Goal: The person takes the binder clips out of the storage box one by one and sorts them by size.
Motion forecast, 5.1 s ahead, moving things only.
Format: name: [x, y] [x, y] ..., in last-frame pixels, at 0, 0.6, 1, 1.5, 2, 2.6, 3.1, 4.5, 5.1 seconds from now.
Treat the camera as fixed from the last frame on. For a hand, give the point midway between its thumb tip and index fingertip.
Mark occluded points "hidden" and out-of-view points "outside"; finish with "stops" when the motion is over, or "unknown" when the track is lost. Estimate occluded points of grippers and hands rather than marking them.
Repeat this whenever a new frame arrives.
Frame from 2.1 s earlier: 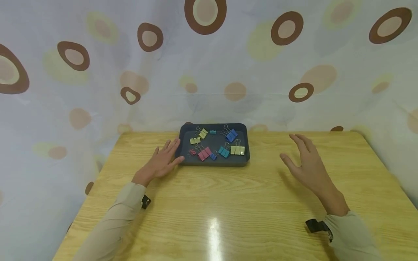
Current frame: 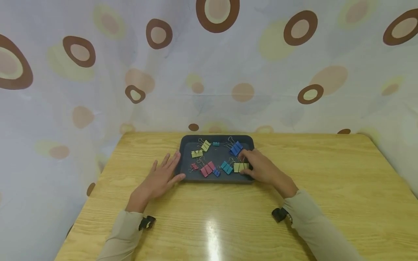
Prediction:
large yellow binder clip: [241, 167] [239, 168] [239, 165] [252, 154] [265, 147] [273, 147] [273, 149] hidden [274, 149]
right hand: [243, 165] [243, 166] [242, 162] [256, 152] [268, 145] [277, 144] [276, 146] [264, 142] [248, 146]

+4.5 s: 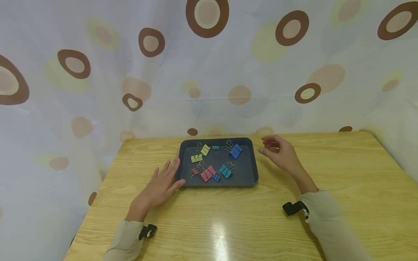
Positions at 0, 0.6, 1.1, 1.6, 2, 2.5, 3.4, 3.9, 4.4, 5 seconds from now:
large blue binder clip: [236, 151] [236, 151] [235, 150] [234, 151] [233, 152] [240, 149] [258, 152] [274, 146] [293, 143] [297, 148]
right hand: [263, 144] [248, 148] [241, 147] [234, 150] [234, 152] [239, 149] [261, 149] [278, 143] [296, 140] [301, 145]

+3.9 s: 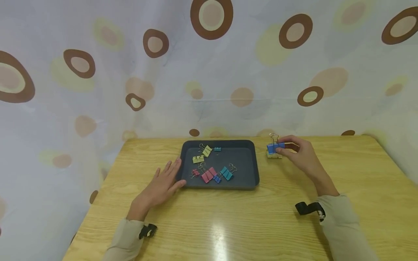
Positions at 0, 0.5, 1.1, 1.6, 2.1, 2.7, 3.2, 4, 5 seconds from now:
large blue binder clip: [275, 148] [294, 145] [299, 151] stops
right hand: [279, 145] [298, 143] [303, 148] [302, 150] [306, 145] [289, 142] [267, 149] [235, 168] [230, 175]

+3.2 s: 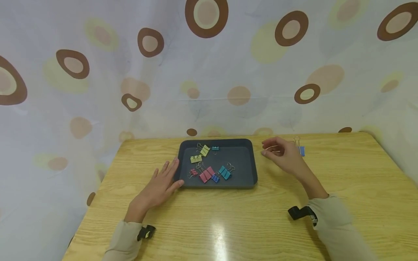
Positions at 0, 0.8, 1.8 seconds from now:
right hand: [265, 148] [233, 167] [228, 174]

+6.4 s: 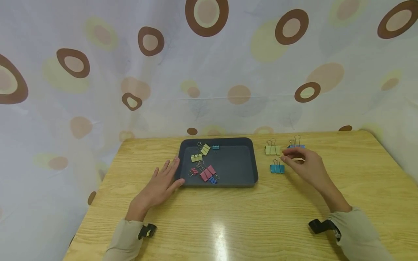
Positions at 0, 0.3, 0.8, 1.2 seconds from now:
right hand: [283, 155] [272, 158] [246, 162] [225, 155]

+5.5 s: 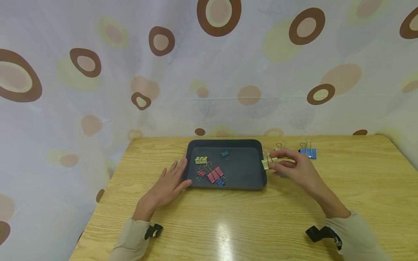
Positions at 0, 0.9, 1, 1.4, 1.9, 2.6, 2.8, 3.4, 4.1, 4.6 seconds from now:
medium yellow binder clip: [268, 163] [298, 166] [303, 167] [310, 171] [314, 175] stops
right hand: [273, 160] [303, 163] [306, 163] [313, 168] [316, 171] [323, 164] [324, 162] [296, 165] [263, 170] [240, 158]

